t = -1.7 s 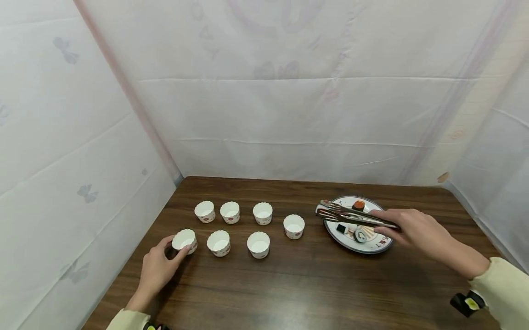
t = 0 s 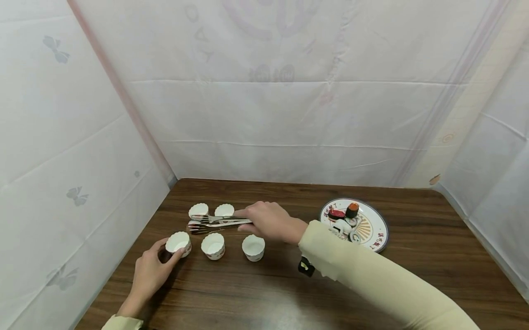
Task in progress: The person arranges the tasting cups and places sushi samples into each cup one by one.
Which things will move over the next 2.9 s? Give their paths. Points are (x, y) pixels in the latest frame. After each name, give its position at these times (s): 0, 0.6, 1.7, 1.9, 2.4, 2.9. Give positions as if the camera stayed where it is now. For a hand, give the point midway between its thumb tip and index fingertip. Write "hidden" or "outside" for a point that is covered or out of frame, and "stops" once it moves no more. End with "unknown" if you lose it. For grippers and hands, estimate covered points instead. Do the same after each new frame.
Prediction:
metal tongs: hidden (205, 232) (205, 234) (206, 233) (224, 222) (260, 215)
sushi roll with orange center: hidden (177, 234) (181, 245) (181, 245) (181, 245) hidden

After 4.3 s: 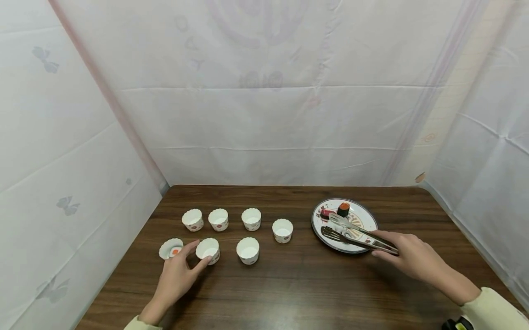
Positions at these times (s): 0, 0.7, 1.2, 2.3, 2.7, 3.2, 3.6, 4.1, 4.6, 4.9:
metal tongs: (364, 238) (382, 246) (385, 247) (384, 246) (387, 243) (378, 235) (358, 230) (327, 224) (299, 222) (282, 224)
sushi roll with green center: hidden (347, 237) (347, 237) (348, 236) (349, 233) (343, 225) (323, 224) (293, 221) (264, 222) (248, 226)
right hand: (365, 243) (386, 253) (389, 256) (390, 255) (393, 252) (386, 242) (365, 235) (333, 229) (304, 227) (286, 227)

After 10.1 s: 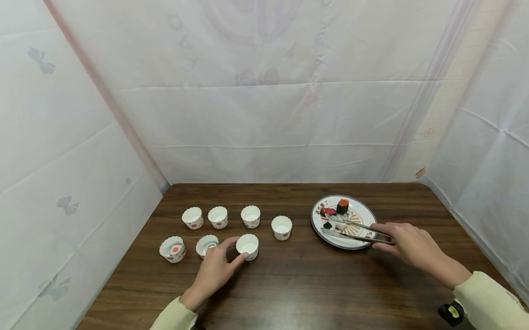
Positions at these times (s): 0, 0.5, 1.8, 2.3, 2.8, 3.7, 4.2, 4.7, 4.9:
metal tongs: (360, 233) (367, 235) (367, 235) (370, 236) (368, 233) (341, 227) (315, 229) (294, 232) (288, 234)
white nigiri with seaweed band: (329, 225) (332, 226) (333, 227) (334, 226) (332, 223) (306, 220) (281, 225) (260, 230) (254, 234)
right hand: (366, 237) (371, 240) (372, 242) (374, 243) (373, 240) (348, 234) (322, 233) (302, 236) (297, 238)

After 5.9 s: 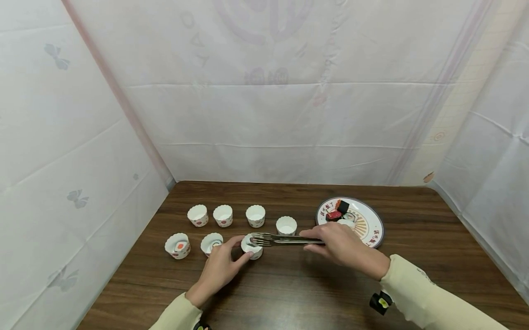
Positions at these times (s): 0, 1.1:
metal tongs: (288, 240) (296, 233)

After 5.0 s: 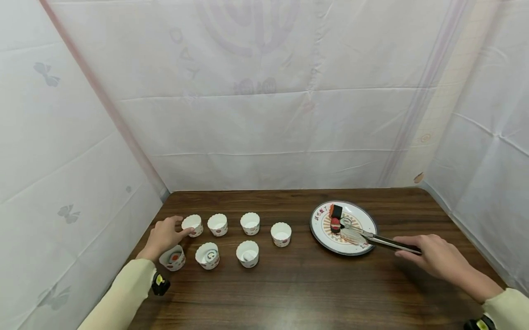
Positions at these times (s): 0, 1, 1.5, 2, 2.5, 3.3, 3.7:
metal tongs: (380, 240) (384, 241) (384, 241) (387, 236) (394, 224) (361, 200) (332, 193)
pale pink shrimp nigiri: (350, 235) (352, 235) (352, 235) (356, 233) (361, 222) (331, 204) (303, 200)
right hand: (388, 248) (393, 251) (393, 250) (399, 241) (406, 228) (371, 202) (342, 197)

